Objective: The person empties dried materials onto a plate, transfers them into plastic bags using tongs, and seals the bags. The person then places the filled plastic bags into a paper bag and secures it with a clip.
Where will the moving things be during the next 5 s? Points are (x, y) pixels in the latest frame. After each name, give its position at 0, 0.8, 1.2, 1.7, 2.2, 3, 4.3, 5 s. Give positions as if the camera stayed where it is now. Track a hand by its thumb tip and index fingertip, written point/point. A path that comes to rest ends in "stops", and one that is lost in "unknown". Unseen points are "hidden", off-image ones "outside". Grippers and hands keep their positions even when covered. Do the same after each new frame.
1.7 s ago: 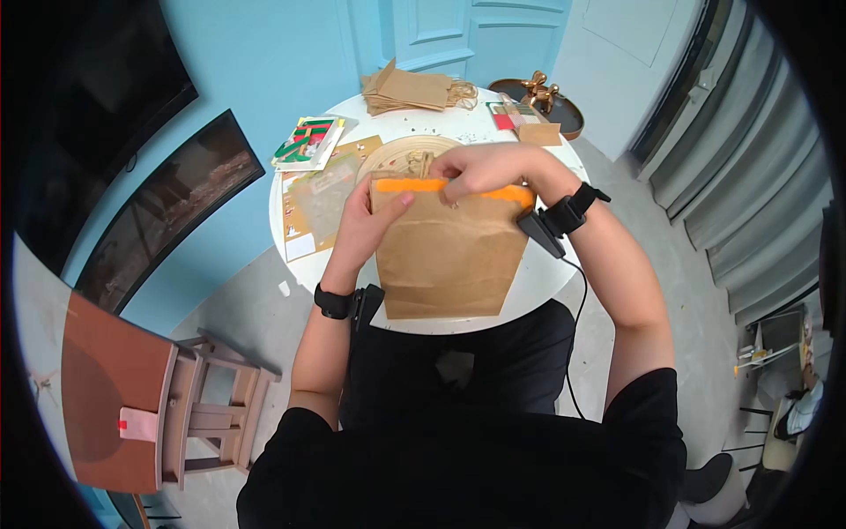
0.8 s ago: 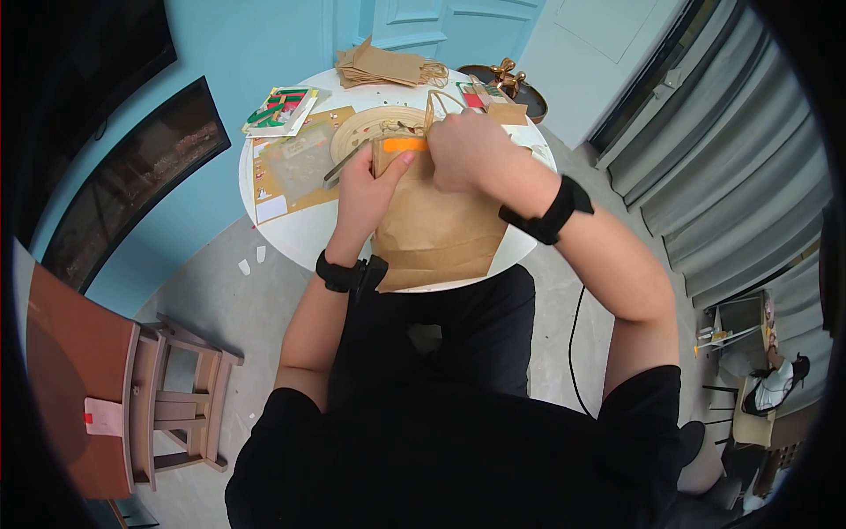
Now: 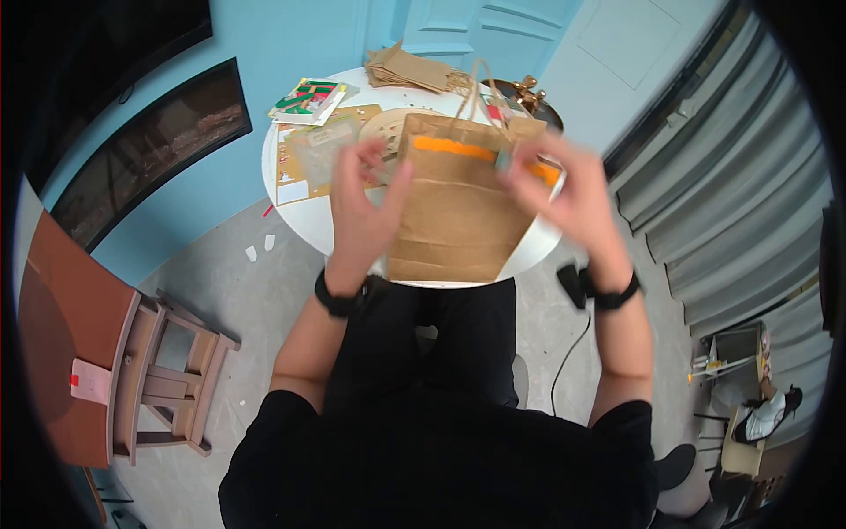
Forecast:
brown paper bag with orange trim: (465, 205) (463, 200) (463, 200) (461, 205) (416, 166) (386, 219) (408, 187) (340, 223)
green clip: (504, 160) (307, 140) (301, 98) hidden hidden hidden hidden hidden
zip plastic bag with orange dots: hidden hidden hidden hidden hidden hidden (484, 234) (448, 220)
left hand: (411, 164)/(390, 144) (309, 145)/(307, 159) (304, 104)/(296, 116) (385, 244)/(378, 213) (321, 287)/(333, 250) (332, 254)/(328, 219) (381, 137)/(385, 140) (289, 201)/(296, 207)
right hand: (502, 178)/(516, 167) (463, 299)/(461, 296) (508, 300)/(506, 299) (516, 200)/(538, 173) (486, 206)/(472, 187) (503, 255)/(485, 236) (508, 238)/(506, 228) (458, 237)/(481, 193)

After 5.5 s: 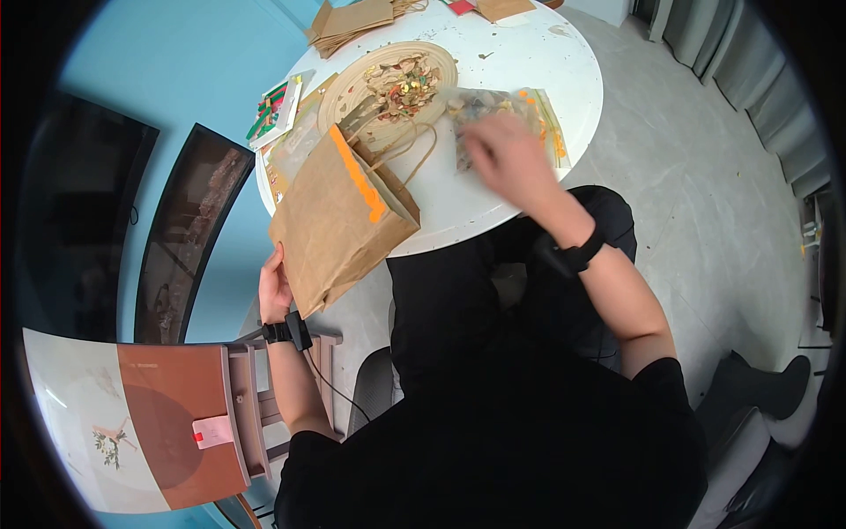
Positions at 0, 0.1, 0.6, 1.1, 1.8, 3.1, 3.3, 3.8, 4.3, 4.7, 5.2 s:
brown paper bag with orange trim: (338, 218) (340, 218) (349, 224) (320, 215) (287, 315) (378, 146) (384, 141) (393, 168) (385, 199) (402, 190) (361, 163)
zip plastic bag with orange dots: hidden hidden hidden (507, 41) (506, 67) stops
left hand: (278, 245)/(292, 237) (276, 244)/(290, 235) (277, 237)/(291, 226) (269, 248)/(283, 235) (251, 253)/(253, 233) (325, 236)/(346, 208) (331, 239)/(352, 216) (338, 273)/(367, 249) (359, 282)/(368, 273) (376, 302)/(376, 290) (317, 290)/(294, 275)
right hand: (471, 150)/(463, 126) (424, 197)/(420, 190) (398, 218)/(401, 218) (559, 28)/(536, 18) (392, 294)/(372, 267) (418, 224)/(415, 190) (425, 236)/(419, 216) (439, 261)/(430, 251) (445, 262)/(436, 244) (456, 216)/(471, 146) (408, 289)/(405, 282)

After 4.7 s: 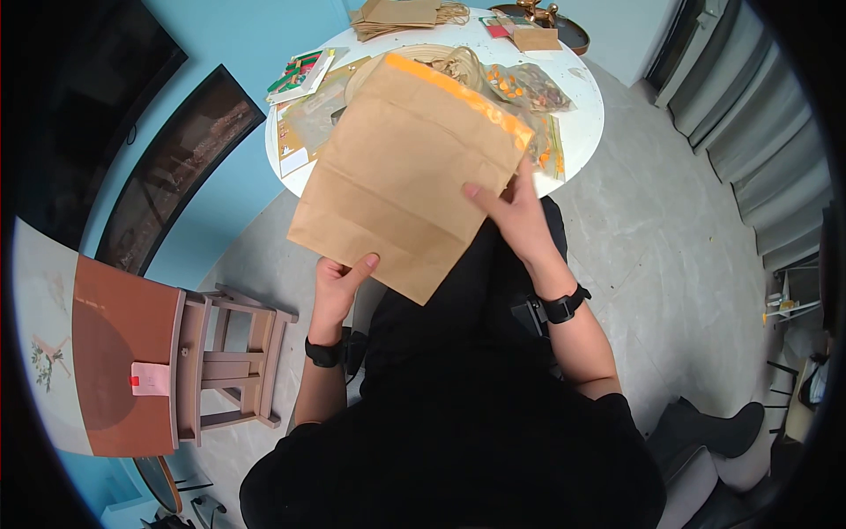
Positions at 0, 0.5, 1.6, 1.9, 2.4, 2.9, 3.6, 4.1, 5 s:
brown paper bag with orange trim: (403, 175) (373, 141) outside (419, 15) stops
zip plastic bag with orange dots: (542, 145) (542, 145) (542, 145) (542, 145) (542, 145) (510, 130) (524, 153) (510, 237) (400, 98)
left hand: (370, 254)/(372, 244) (318, 227)/(297, 210) (282, 180)/(307, 180) (292, 184)/(315, 188) (351, 196)/(371, 201) (490, 163)/(488, 140) (528, 178)/(520, 179) (529, 222)/(516, 242) (363, 139)/(363, 153)
right hand: (473, 181)/(497, 131) (409, 243)/(404, 240) outside outside/(409, 14) (523, 78)/(524, 77) (546, 153)/(558, 141) (534, 192)/(533, 197) (531, 247)/(531, 257) (472, 116)/(471, 125)

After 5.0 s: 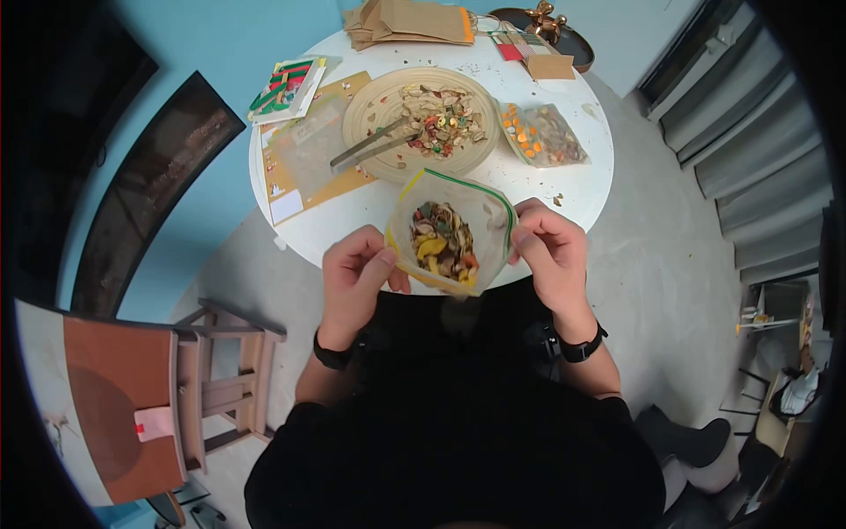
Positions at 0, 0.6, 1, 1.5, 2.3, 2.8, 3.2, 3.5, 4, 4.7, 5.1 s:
zip plastic bag with orange dots: (449, 235) (459, 195) (433, 144) (444, 125) (433, 58) (447, 8) (433, 19) (418, 85) (456, 176) (482, 209) (471, 188)
left hand: (390, 249)/(390, 266) (384, 212)/(383, 203) (421, 181)/(435, 176) (445, 156)/(473, 156) (398, 221)/(433, 222) (388, 227)/(421, 230) (390, 226)/(423, 229) (359, 182)/(379, 156) (403, 185)/(400, 176) (419, 194)/(418, 191) (398, 176)/(400, 173)
right hand: (514, 234)/(512, 243) (467, 251)/(475, 204) (498, 153)/(502, 138) (477, 111)/(494, 83) (436, 11)/outside outside outside (485, 17)/outside (531, 133)/(521, 145) (573, 134)/(578, 149) (547, 184)/(543, 189)

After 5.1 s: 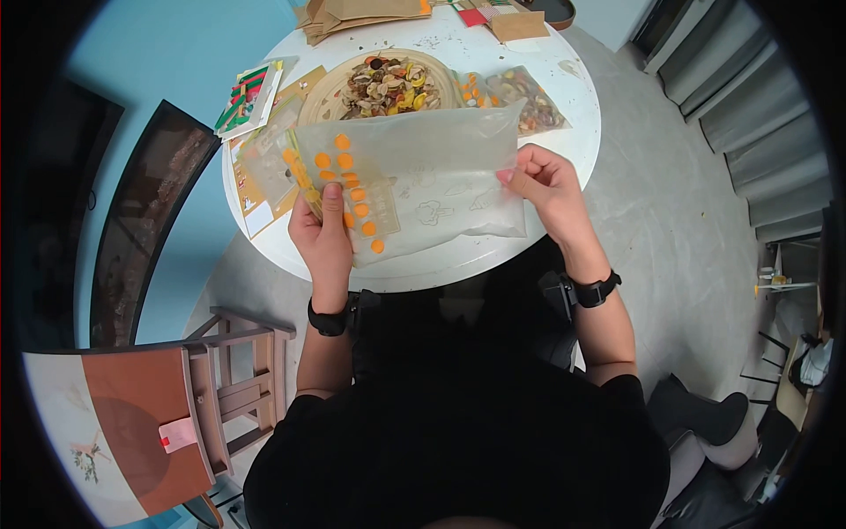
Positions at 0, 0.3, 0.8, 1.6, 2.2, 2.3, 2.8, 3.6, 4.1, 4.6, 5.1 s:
zip plastic bag with orange dots: (410, 183) (414, 181) (409, 194) (337, 205) (219, 234) (211, 206) (269, 159) stops
zip plastic bag with orange dots: (516, 98) (516, 98) (516, 98) (516, 98) (516, 98) (516, 98) (516, 98) (525, 83) (443, 170) (470, 185) (453, 243)
left hand: (329, 185)/(335, 180) (336, 189)/(341, 185) (328, 205)/(344, 204) (207, 249)/(245, 220) (194, 251)/(190, 232) (186, 226)/(184, 207) (278, 198)/(259, 173) (239, 231)/(232, 218) (353, 178)/(370, 189) (442, 190)/(448, 199) (462, 200)/(459, 222)
right hand: (497, 165)/(496, 170) (508, 146)/(506, 151) (491, 129)/(490, 126) (375, 202)/(372, 188) (388, 269)/(380, 259) (440, 252)/(429, 244) (546, 201)/(530, 199) (561, 95)/(551, 97) (474, 182)/(459, 180) (482, 162)/(467, 187) (444, 217)/(445, 223)

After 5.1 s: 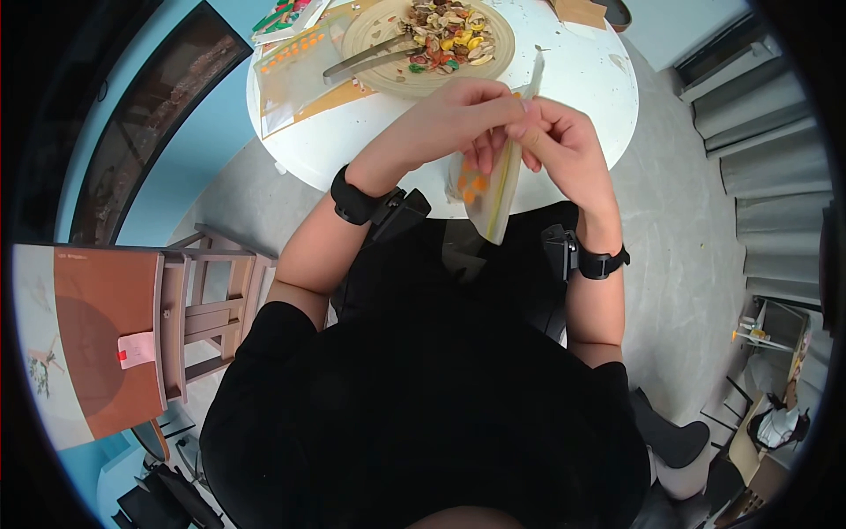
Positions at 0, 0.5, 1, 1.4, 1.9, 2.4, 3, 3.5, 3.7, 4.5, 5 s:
zip plastic bag with orange dots: (494, 165) (491, 153) (518, 141) (467, 117) (417, 56) outside outside outside outside outside outside
left hand: (532, 109)/(516, 136) (466, 102)/(448, 131) (406, 104)/(447, 98) (416, 131)/(443, 119) (378, 61)/(377, 58) outside outside outside outside outside outside
right hand: (505, 124)/(500, 134) (548, 116)/(566, 141) (562, 33)/(558, 55) (529, 95)/(494, 100) (470, 68)/(475, 57) outside outside outside outside outside outside

